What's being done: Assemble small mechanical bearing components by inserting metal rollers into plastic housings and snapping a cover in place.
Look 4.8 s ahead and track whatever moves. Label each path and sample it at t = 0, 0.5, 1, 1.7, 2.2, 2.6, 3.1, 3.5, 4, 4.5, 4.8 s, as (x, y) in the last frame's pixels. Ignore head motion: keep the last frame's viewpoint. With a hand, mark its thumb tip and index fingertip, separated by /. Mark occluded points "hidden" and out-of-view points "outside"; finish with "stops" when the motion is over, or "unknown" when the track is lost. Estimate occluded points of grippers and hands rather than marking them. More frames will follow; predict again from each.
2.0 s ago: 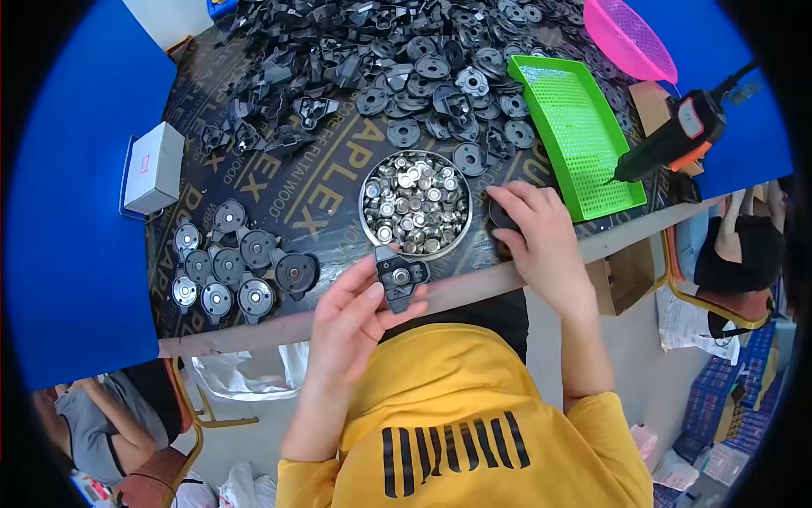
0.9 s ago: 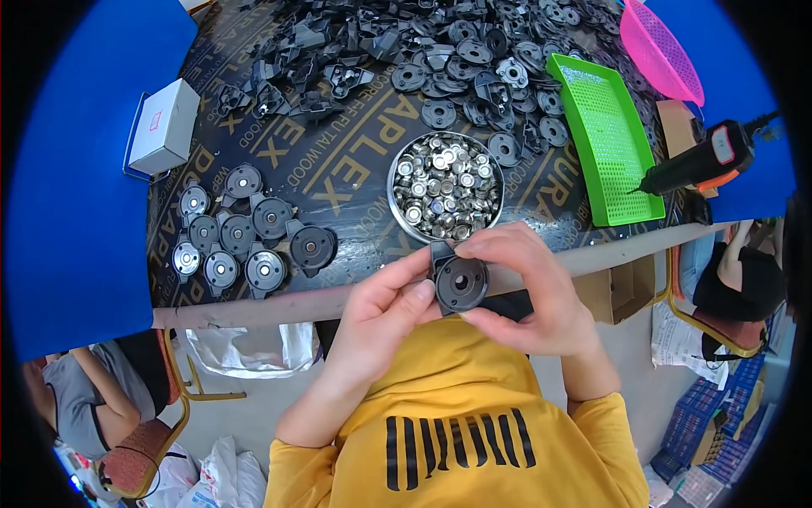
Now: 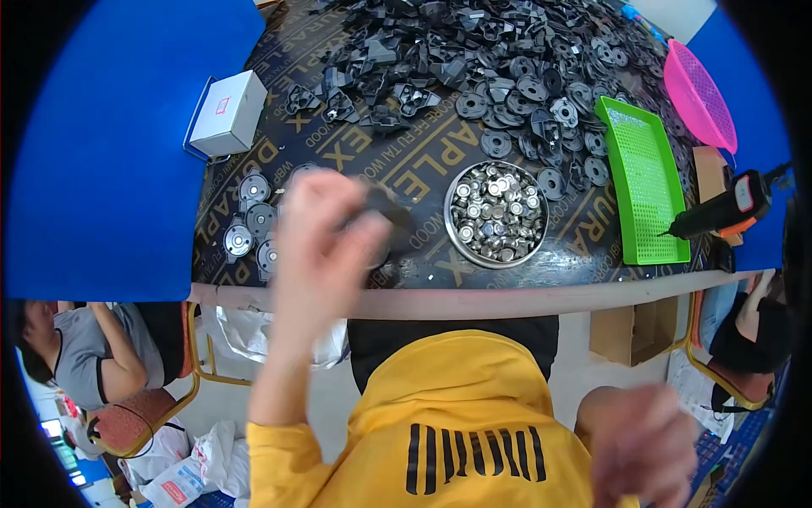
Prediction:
black plastic housing: (378, 218) (271, 162) (265, 186) stops
round black cover: (383, 218) (277, 162) (268, 184) stops
black plastic housing: (299, 98) (299, 98) (296, 105) (422, 224) (457, 297) (460, 289) (462, 279) (466, 280) (463, 280) (468, 283) (472, 282)
silver metal roller: hidden hidden hidden hidden hidden hidden (486, 275) (474, 281) (463, 281) stops
round black cover: (551, 184) (551, 184) (551, 184) (551, 184) (551, 184) (551, 184) (551, 184) (551, 184) (551, 184) (546, 172) (565, 201)
left hand: (374, 226)/(364, 194) (272, 155)/(267, 131) (287, 120)/(299, 104) (426, 228)/(421, 199) (457, 291)/(472, 276) (444, 283)/(463, 261) (437, 272)/(465, 249) (447, 274)/(471, 247) (434, 276)/(465, 252) stops

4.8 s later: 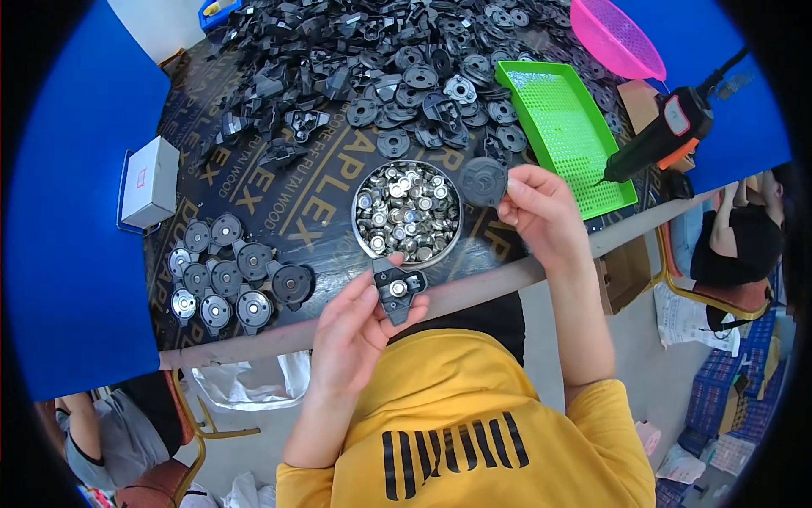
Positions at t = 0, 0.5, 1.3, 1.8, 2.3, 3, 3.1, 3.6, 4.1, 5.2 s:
black plastic housing: (397, 290) (397, 287) (389, 295) (415, 298) (419, 305) (245, 204) (202, 184) hidden hidden (206, 205)
silver metal roller: (398, 288) (398, 286) (390, 293) (422, 298) (436, 305) hidden hidden hidden hidden hidden
round black cover: (482, 182) (500, 237) (507, 241) (455, 315) (430, 306) (255, 201) (210, 182) hidden hidden (208, 200)
black plastic housing: (282, 152) (282, 152) (282, 152) (282, 152) (282, 152) (282, 152) (282, 152) (282, 152) (290, 166) (404, 295)
left hand: (368, 288)/(395, 259) (368, 285)/(395, 257) (359, 293)/(385, 263) (395, 298)/(412, 264) (399, 308)/(414, 277) (265, 210)/(255, 186) (217, 184)/(210, 170) (239, 164)/(232, 141) (289, 163)/(280, 141) (407, 291)/(402, 256)
right hand: (513, 181)/(503, 178) (515, 229)/(517, 220) (532, 240)/(525, 231) (460, 295)/(466, 243) (431, 284)/(428, 248) (474, 248)/(484, 225) (479, 239)/(484, 225) (480, 237)/(480, 228) (470, 246)/(471, 239) (425, 215)/(426, 209)

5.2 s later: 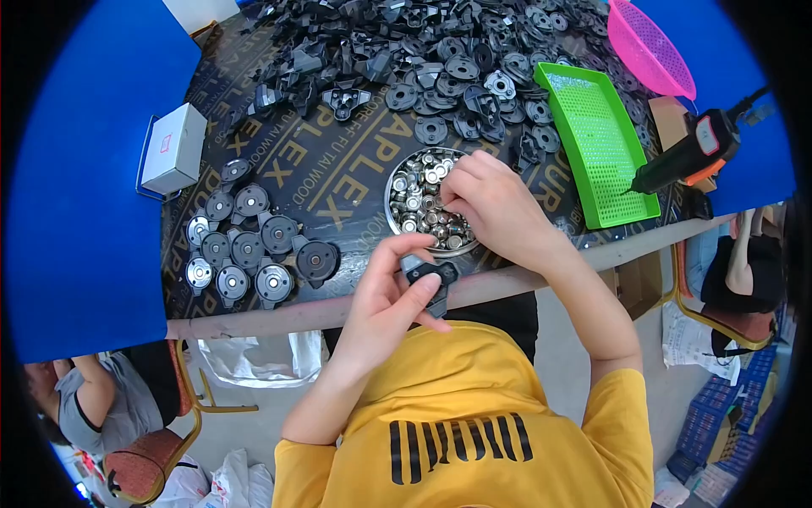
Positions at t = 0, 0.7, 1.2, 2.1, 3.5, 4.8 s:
black plastic housing: (430, 282) (437, 277) (435, 272) (439, 269) (436, 269) (445, 295)
silver metal roller: hidden (449, 268) (442, 272) (440, 269) (437, 270) (459, 298)
round black cover: hidden hidden (485, 131) (483, 116) (517, 187) (456, 297)
left hand: (433, 279)/(431, 243) (434, 290)/(432, 228) (430, 285)/(433, 228) (419, 274)/(432, 235) (414, 277)/(428, 236) (418, 302)/(437, 262)
right hand: (456, 205)/(457, 199) (465, 271)/(458, 263) (464, 289)/(456, 272) (483, 129)/(489, 104) (542, 213)/(501, 146) (479, 321)/(458, 316)

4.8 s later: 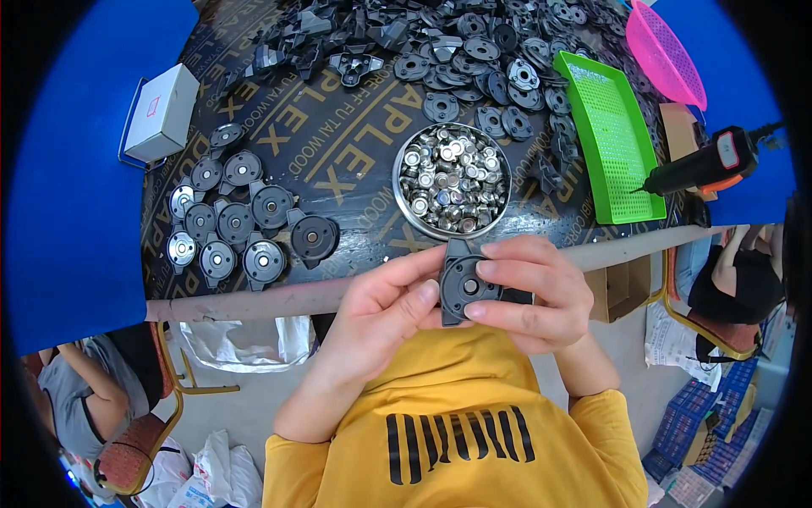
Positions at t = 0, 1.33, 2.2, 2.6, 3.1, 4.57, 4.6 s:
black plastic housing: (457, 282) (257, 145) stops
silver metal roller: (471, 286) (261, 143) stops
round black cover: (471, 286) (262, 144) stops
black plastic housing: (355, 67) (355, 67) (371, 73) (405, 243) (424, 257) (436, 261) (436, 262)
black plastic housing: hidden hidden (369, 117) (342, 194) stops
left hand: (428, 288)/(447, 246) (259, 142)/(253, 119) (378, 82)/(372, 64) (412, 228)/(415, 223) (400, 257)/(425, 221) (420, 259)/(441, 222) (419, 259)/(440, 222)
right hand: (490, 312)/(472, 307) (505, 267)/(501, 255) (510, 226)/(506, 213) (454, 181)/(449, 170) (454, 180)/(453, 172) (455, 247)/(459, 238) (456, 242)/(459, 235)

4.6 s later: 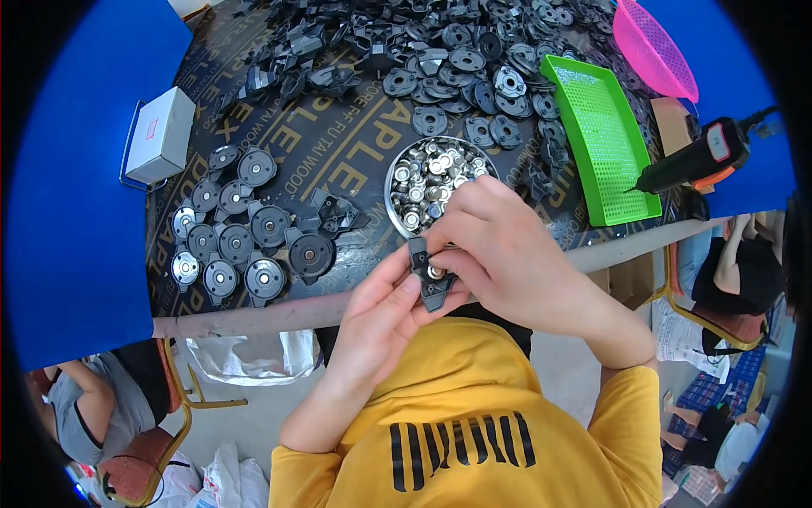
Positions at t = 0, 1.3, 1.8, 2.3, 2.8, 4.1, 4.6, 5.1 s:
black plastic housing: (430, 274) (445, 285) (443, 294) (443, 296) (312, 137) hidden (280, 196) (280, 196)
silver metal roller: (435, 271) (451, 284) (454, 296) (454, 300) (316, 139) hidden (282, 193) (282, 193)
round black cover: (480, 132) (482, 285) (457, 296) (454, 299) (316, 139) hidden (283, 193) (283, 193)
black plastic housing: (337, 212) (337, 212) (337, 212) (337, 212) (337, 212) (347, 169) (422, 282) (431, 276)
left hand: (413, 273)/(433, 235) (424, 286)/(447, 249) (418, 297)/(446, 257) (421, 301)/(443, 260) (317, 139)/(316, 111) (372, 192)/(366, 169) (406, 280)/(429, 249) (420, 282)/(431, 238)
right hand: (448, 255)/(450, 248) (503, 307)/(489, 297) (479, 311)/(464, 316) (483, 311)/(466, 315) (499, 290)/(493, 279) (428, 189)/(428, 181) (427, 189)/(429, 181) (464, 262)/(465, 251)

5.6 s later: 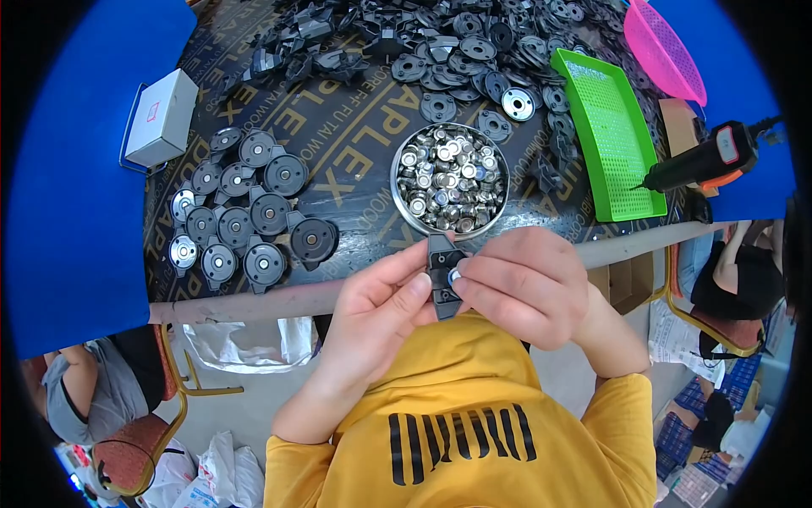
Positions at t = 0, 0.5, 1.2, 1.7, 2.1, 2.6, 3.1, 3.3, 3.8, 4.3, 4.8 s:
black plastic housing: (445, 274) (445, 278) (440, 268) (437, 261) (444, 266) (446, 274) (338, 150) (289, 105) (286, 108) hidden hidden
silver metal roller: (455, 276) (454, 279) (439, 267) (437, 260) (447, 266) (459, 274) (323, 141) (287, 108) (286, 110) hidden hidden
round black cover: (518, 104) (518, 104) (522, 96) (505, 257) (468, 275) (459, 275) (333, 151) (288, 108) (287, 110) hidden hidden
black plastic housing: hidden hidden hidden hidden hidden hidden hidden (339, 63) (339, 63) (339, 60) (378, 60)
left hand: (424, 280)/(442, 233) (427, 282)/(445, 236) (413, 274)/(431, 233) (410, 266)/(428, 225) (422, 272)/(433, 227) (426, 278)/(444, 236) (307, 167)/(314, 129) (276, 111)/(286, 80) (277, 112)/(286, 91) (353, 73)/(341, 52) (361, 50)/(382, 50)
right hand: (477, 297)/(472, 279) (482, 297)/(473, 279) (524, 117)/(525, 99) (515, 255)/(519, 242) (468, 256)/(475, 226) (458, 252)/(462, 217) (603, 410)/(582, 472) (680, 450)/(645, 476) (641, 437)/(628, 445) (691, 311)/(698, 310) (539, 231)/(536, 218)

